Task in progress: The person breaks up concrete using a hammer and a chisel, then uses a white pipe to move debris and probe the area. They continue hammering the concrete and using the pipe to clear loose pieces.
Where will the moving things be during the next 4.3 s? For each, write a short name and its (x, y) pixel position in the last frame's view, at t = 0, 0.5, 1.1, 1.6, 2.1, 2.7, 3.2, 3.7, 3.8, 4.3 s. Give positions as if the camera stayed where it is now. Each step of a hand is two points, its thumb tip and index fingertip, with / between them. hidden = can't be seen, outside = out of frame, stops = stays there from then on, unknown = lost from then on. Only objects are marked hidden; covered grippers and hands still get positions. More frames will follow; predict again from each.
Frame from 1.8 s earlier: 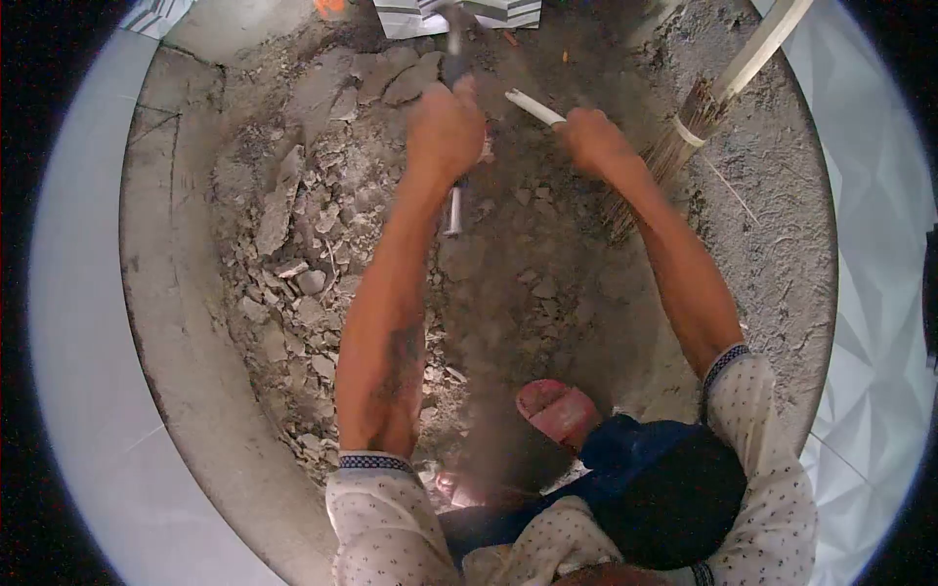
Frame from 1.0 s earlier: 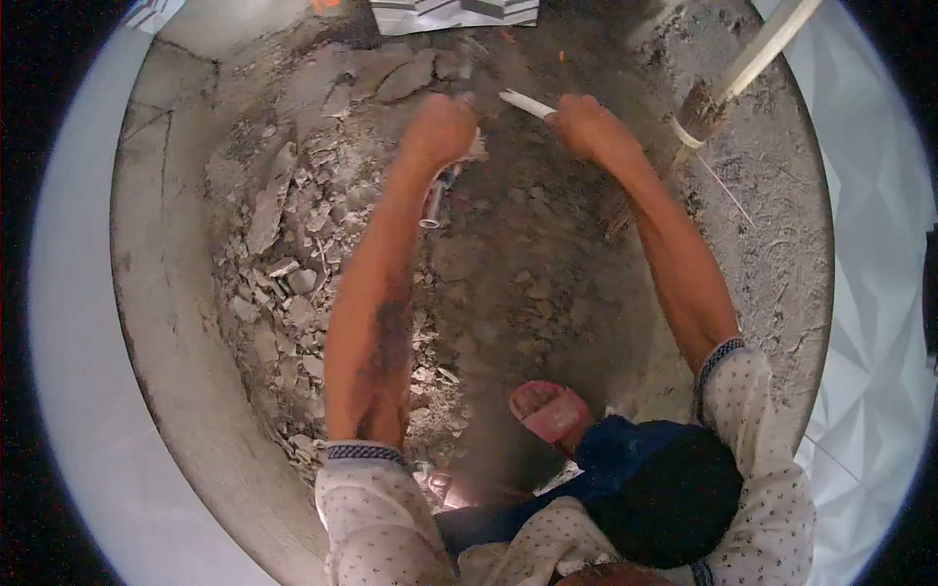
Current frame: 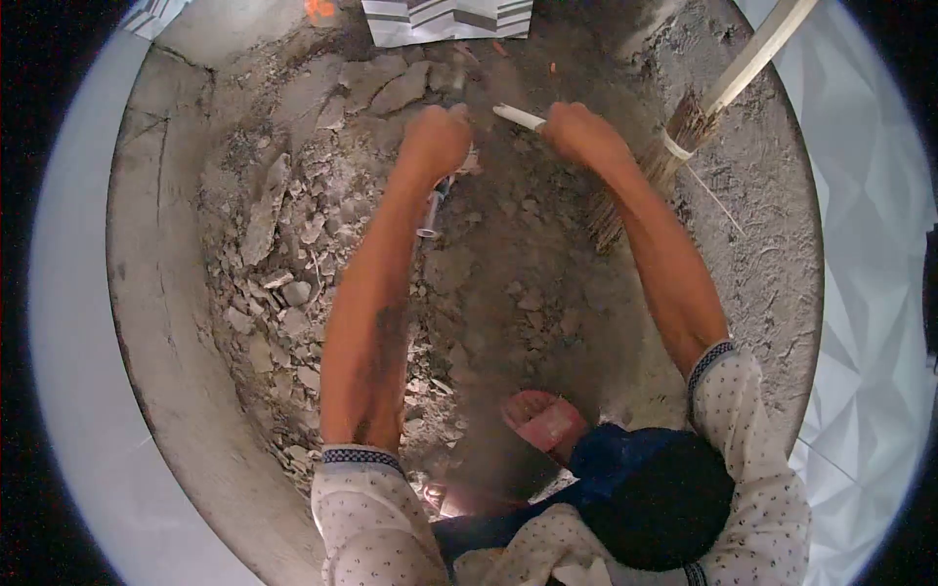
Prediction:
claw hammer with black grip: (447, 139) (441, 174) (408, 100) (453, 106) (432, 202) (475, 159) (551, 119) (563, 105) (555, 115) (562, 100)
short white pipe: (538, 125) (564, 186) (543, 159) (541, 160) (551, 189) (540, 183) (545, 182) stops
left hand: (466, 120)/(457, 124) (452, 170)/(441, 186) (443, 112)/(419, 126) (472, 116)/(446, 133) (447, 210)/(431, 222) (484, 178)/(465, 170) (552, 123)/(549, 103) (558, 118)/(550, 112) (549, 115)/(544, 109) (569, 113)/(556, 103)
right hand: (540, 130)/(554, 124) (573, 198)/(578, 199) (554, 174)/(560, 183) (547, 177)/(560, 185) (554, 205)/(560, 216) (538, 195)/(538, 210) (548, 190)/(545, 206) (551, 185)/(546, 207) (550, 187)/(547, 207) (544, 178)/(545, 209)

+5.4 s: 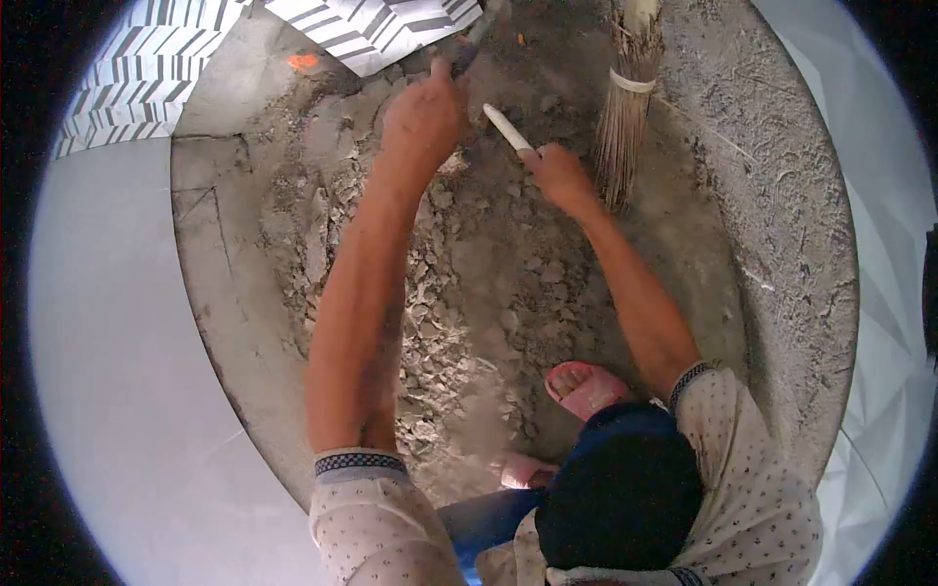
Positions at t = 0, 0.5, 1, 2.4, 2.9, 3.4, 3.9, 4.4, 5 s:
claw hammer with black grip: (454, 69) (424, 92) (444, 112) (384, 354) (389, 238) (448, 313) (364, 294) (362, 264) (412, 248)
short white pipe: (522, 145) (518, 143) (517, 143) (525, 207) (503, 237) (405, 158) (388, 152) (392, 157) (411, 121)
left hand: (454, 101)/(449, 94) (429, 113)/(420, 97) (450, 112)/(449, 99) (387, 364)/(378, 347) (392, 243)/(397, 242) (445, 321)/(451, 318) (364, 292)/(377, 294) (358, 264)/(382, 261) (406, 245)/(423, 248)
right hand: (520, 149)/(539, 172) (516, 149)/(535, 167) (512, 148)/(537, 161) (527, 218)/(545, 223) (505, 242)/(518, 254) (408, 171)/(437, 164) (387, 152)/(396, 123) (391, 153)/(391, 127) (411, 121)/(431, 94)

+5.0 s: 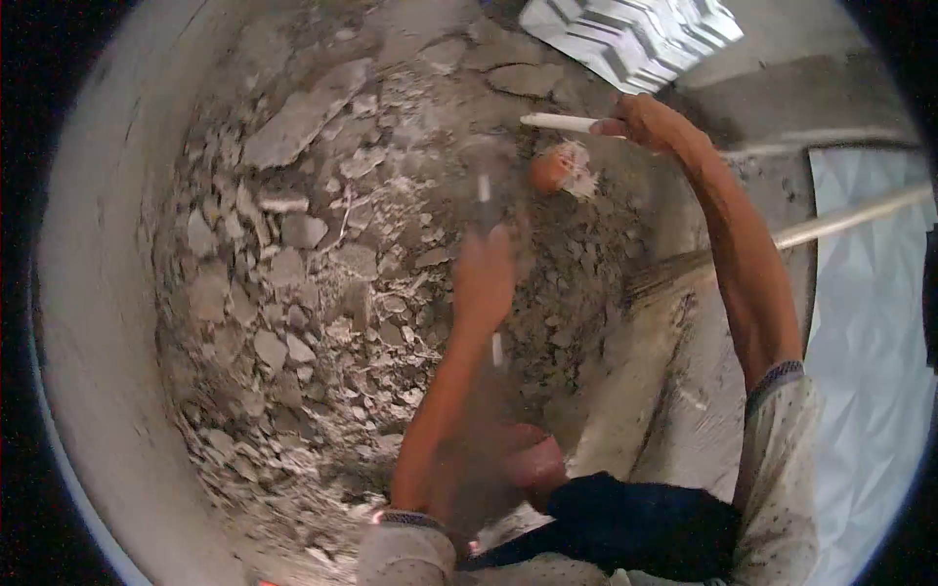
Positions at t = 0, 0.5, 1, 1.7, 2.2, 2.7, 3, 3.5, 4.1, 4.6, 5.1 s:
claw hammer with black grip: (487, 234) (440, 299) (437, 250) (368, 103) (413, 108) (409, 117) (440, 94) (491, 109) (486, 74) (504, 79) (521, 126)
short white pipe: (586, 125) (662, 166) (628, 180) (616, 137) (588, 105) (642, 119) (605, 109) (599, 109) (608, 117) (616, 126) (617, 134)
left hand: (497, 229)/(489, 243) (459, 298)/(439, 297) (444, 263)/(418, 242) (387, 118)/(368, 145) (426, 108)/(416, 126) (429, 119)/(414, 136) (451, 92)/(443, 113) (500, 100)/(470, 101) (509, 78)/(484, 88) (540, 91)/(510, 102) (528, 122)/(509, 120)
right hand: (598, 129)/(626, 130) (662, 190)/(663, 185) (636, 192)/(632, 200) (637, 148)/(637, 164) (609, 117)/(610, 123) (654, 131)/(655, 146) (620, 120)/(625, 125) (613, 119)/(624, 122) (625, 130)/(631, 136) (627, 137)/(633, 143) (631, 146)/(637, 152)

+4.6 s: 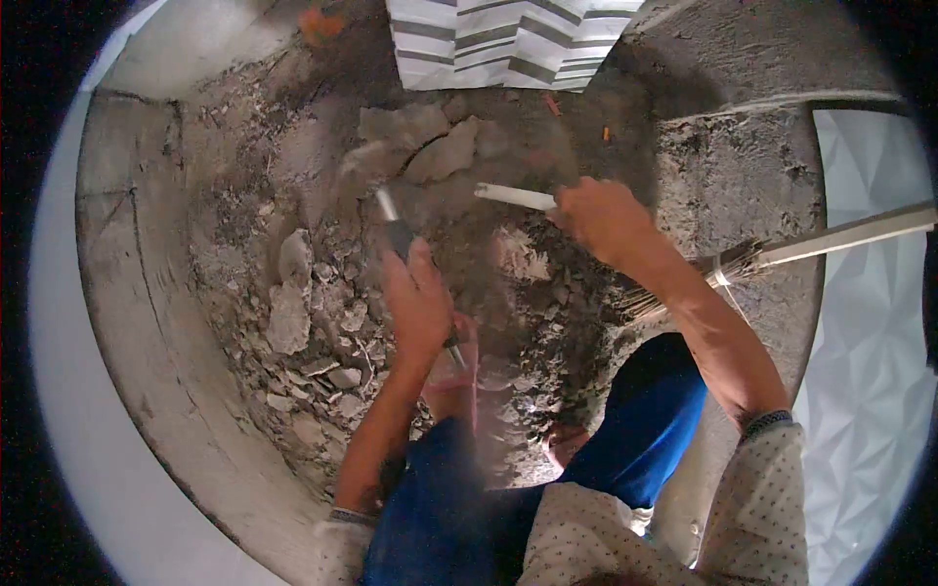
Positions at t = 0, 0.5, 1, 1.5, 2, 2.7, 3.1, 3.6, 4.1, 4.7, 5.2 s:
claw hammer with black grip: (405, 249) (448, 269) (453, 282) (444, 275) (432, 250) (404, 271) (422, 290) (498, 333) (485, 296) (403, 298) (414, 258)
short white pipe: (545, 202) (550, 207) (556, 206) (553, 207) (554, 210) (569, 206) (475, 321) (527, 382) (525, 339) (535, 228) (550, 217)
left hand: (440, 252)/(425, 255) (450, 269)/(436, 261) (462, 280)/(442, 279) (445, 263)/(429, 261) (433, 247)/(430, 266) (433, 269)/(420, 271) (474, 302)/(447, 291) (532, 371)/(511, 334) (532, 328)/(503, 302) (427, 310)/(408, 305) (434, 263)/(417, 260)
right hand: (558, 217)/(572, 209) (568, 220)/(580, 216) (578, 218)/(579, 218) (573, 216)/(572, 212) (571, 218)/(573, 216) (590, 239)/(595, 238) (538, 277)/(519, 287) (593, 232)/(593, 271) (540, 316)/(521, 309) (533, 229)/(536, 229) (554, 226)/(557, 222)

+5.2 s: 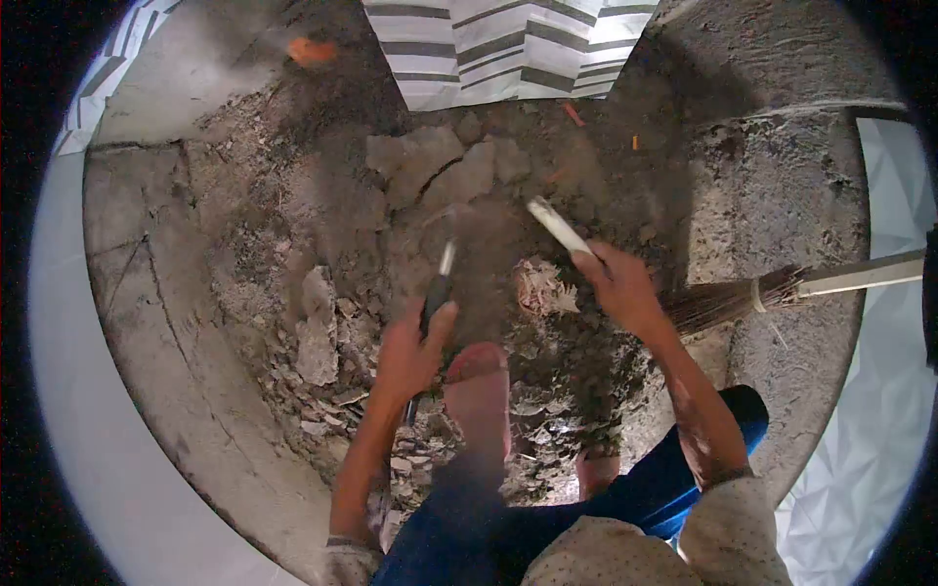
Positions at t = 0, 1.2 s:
claw hammer with black grip: (434, 303) (407, 293)
left hand: (454, 310)/(437, 302) (417, 305)/(411, 314)

